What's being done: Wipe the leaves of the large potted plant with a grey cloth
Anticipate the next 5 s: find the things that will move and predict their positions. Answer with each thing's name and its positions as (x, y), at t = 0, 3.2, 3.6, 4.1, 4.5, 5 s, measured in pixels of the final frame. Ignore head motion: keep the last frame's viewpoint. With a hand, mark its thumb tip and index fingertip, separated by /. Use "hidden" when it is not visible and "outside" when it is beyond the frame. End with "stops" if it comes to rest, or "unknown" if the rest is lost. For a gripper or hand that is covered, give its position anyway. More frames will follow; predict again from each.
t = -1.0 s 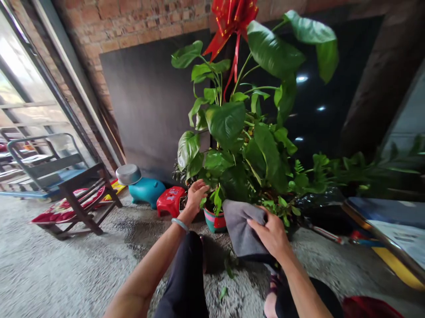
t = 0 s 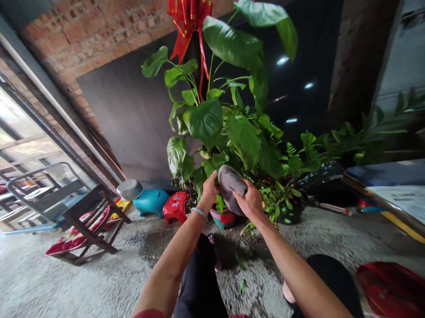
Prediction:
grey cloth: (230, 187) (203, 207) (210, 217) (206, 212) (253, 184) (230, 170)
left hand: (219, 171)/(217, 177) (183, 181)/(184, 180) (181, 184)/(181, 184) (190, 187)/(188, 189) (195, 192)/(193, 194) (208, 171)/(206, 174)
right hand: (234, 191)/(236, 180) (209, 196)/(200, 187) (212, 204)/(209, 195) (207, 203)/(206, 197) (253, 175)/(256, 171) (236, 167)/(240, 155)

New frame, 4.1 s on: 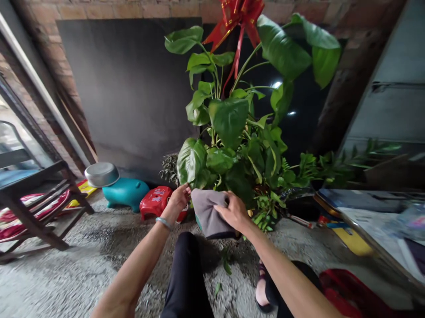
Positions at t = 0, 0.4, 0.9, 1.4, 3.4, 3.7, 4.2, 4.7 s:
grey cloth: (212, 213) (263, 190) (252, 173) (260, 218) (242, 224) (247, 180) (245, 249) (218, 183)
left hand: (190, 184)/(188, 185) (196, 190)/(194, 191) (216, 170)/(212, 173) (197, 170)/(195, 170) (220, 179)/(214, 182) (223, 179)/(215, 183) (222, 183)/(216, 189) (204, 185)/(203, 188)
right hand: (215, 203)/(214, 196) (265, 181)/(267, 178) (261, 171)/(263, 160) (269, 208)/(266, 199) (246, 209)/(246, 204) (251, 187)/(255, 178) (252, 239)/(250, 232) (226, 193)/(227, 180)

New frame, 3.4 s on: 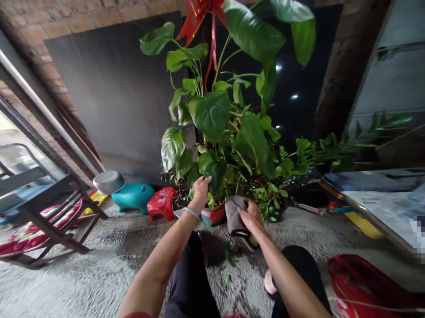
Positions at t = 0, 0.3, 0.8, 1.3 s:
grey cloth: (237, 218) (240, 174) (242, 242) (206, 181)
left hand: (213, 175)/(207, 179) (215, 175)/(208, 180) (215, 179)/(209, 186) (198, 183)/(198, 186)
right hand: (241, 203)/(241, 198) (244, 181)/(247, 171) (247, 232)/(247, 225) (214, 189)/(215, 176)

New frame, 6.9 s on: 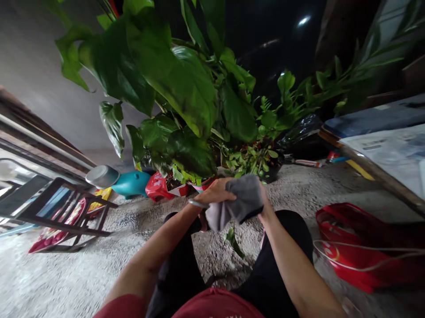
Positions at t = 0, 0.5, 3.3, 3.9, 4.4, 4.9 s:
grey cloth: (237, 201) (229, 211) (219, 219) (222, 210) (216, 237) (203, 249)
left hand: (234, 197)/(239, 184) (228, 207)/(235, 193) (217, 216)/(218, 201) (223, 200)/(225, 190) (217, 224)/(226, 211) (202, 239)/(212, 225)
right hand: (254, 174)/(243, 179) (255, 177)/(245, 177) (245, 177)/(240, 178) (248, 175)/(241, 178) (249, 174)/(240, 179) (252, 174)/(238, 176)

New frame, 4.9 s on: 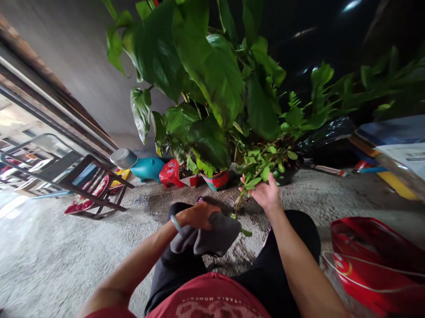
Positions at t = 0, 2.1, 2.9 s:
grey cloth: (211, 234) (277, 139) (207, 159)
left hand: (211, 225)/(221, 214) (257, 139)/(263, 111) (202, 165)/(205, 148)

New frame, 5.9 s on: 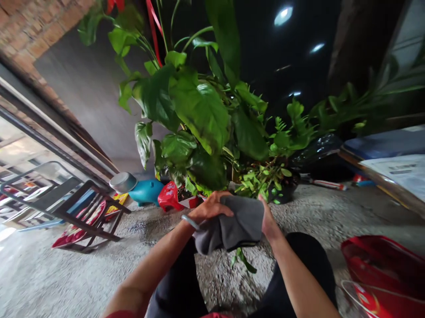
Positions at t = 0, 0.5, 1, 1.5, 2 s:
grey cloth: (232, 223) (244, 214) (240, 180) (280, 120) (296, 167)
left hand: (237, 210)/(237, 199) (243, 203)/(244, 190) (228, 176)/(229, 153) (263, 129)/(270, 108) (261, 155)/(274, 125)

